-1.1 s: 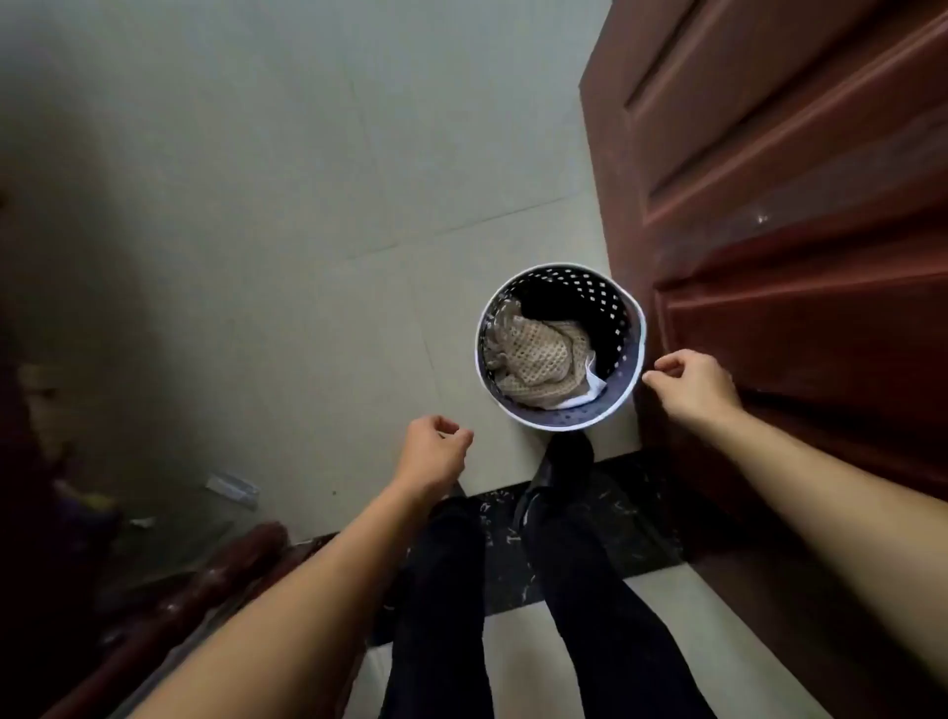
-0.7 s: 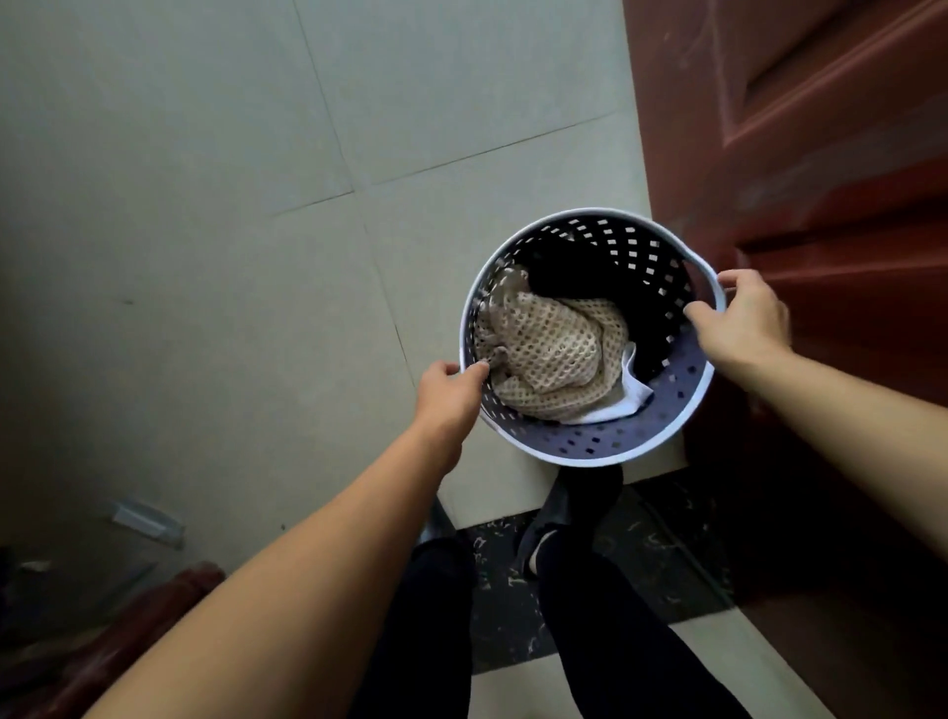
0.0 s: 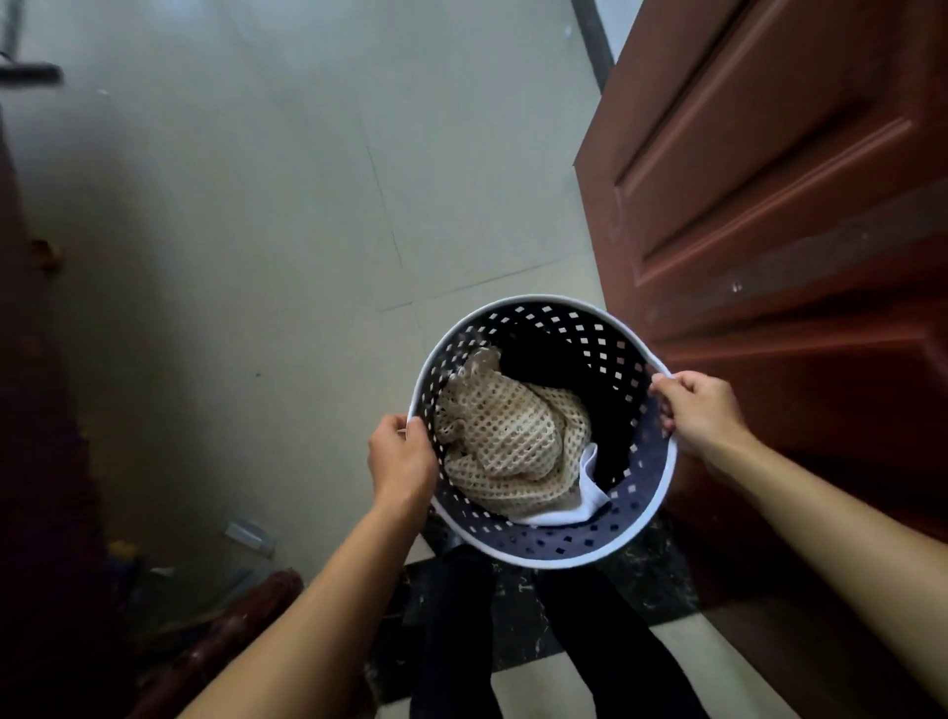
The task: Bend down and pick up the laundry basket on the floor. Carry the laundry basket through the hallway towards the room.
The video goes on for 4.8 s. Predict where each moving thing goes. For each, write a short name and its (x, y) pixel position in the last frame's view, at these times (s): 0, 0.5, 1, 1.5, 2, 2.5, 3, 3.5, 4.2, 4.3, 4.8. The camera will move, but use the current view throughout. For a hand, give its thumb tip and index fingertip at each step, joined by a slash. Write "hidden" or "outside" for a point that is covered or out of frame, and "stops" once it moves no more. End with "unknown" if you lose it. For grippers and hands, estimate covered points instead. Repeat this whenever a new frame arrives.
round perforated laundry basket with clothes: (542, 431) hidden hidden hidden hidden hidden hidden hidden outside outside outside

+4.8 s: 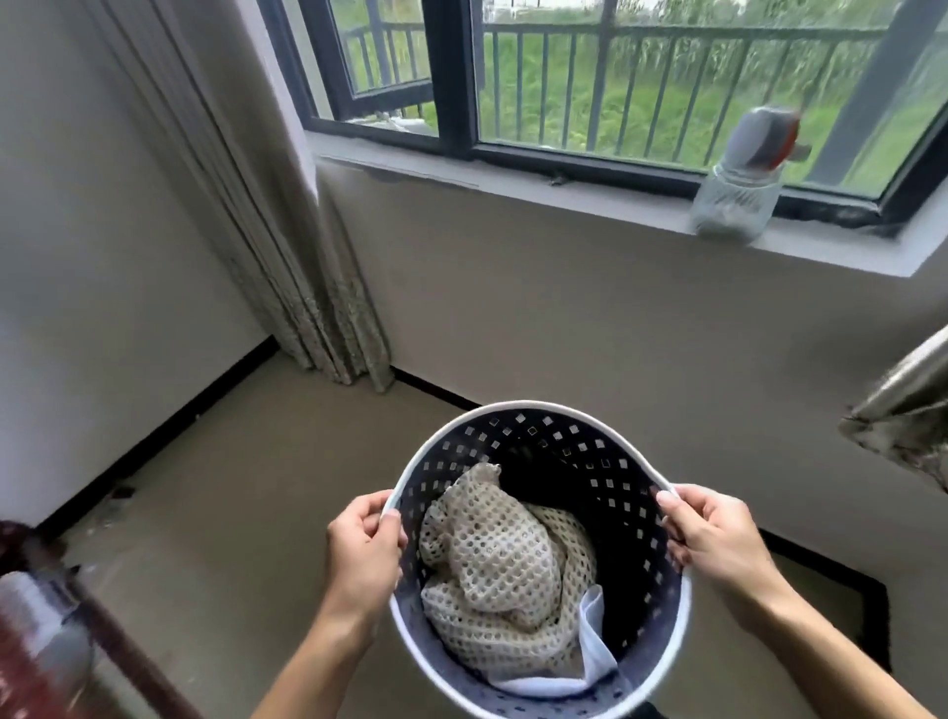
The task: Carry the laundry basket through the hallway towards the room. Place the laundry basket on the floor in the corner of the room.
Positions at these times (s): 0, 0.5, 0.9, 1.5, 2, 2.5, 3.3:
round perforated laundry basket with clothes: (538, 562) (431, 349) (317, 327) (180, 271) (115, 262) (129, 309) (220, 382)
left hand: (394, 512)/(408, 501) (327, 370)/(333, 353) (223, 363)/(229, 349) (92, 294)/(96, 286) (37, 283)/(42, 279) (76, 333)/(78, 329) (188, 402)/(188, 405)
right hand: (658, 496)/(648, 521) (481, 293)/(483, 309) (353, 275)/(364, 287) (221, 234)/(227, 235) (159, 232)/(161, 234) (172, 286)/(168, 288) (247, 361)/(250, 363)

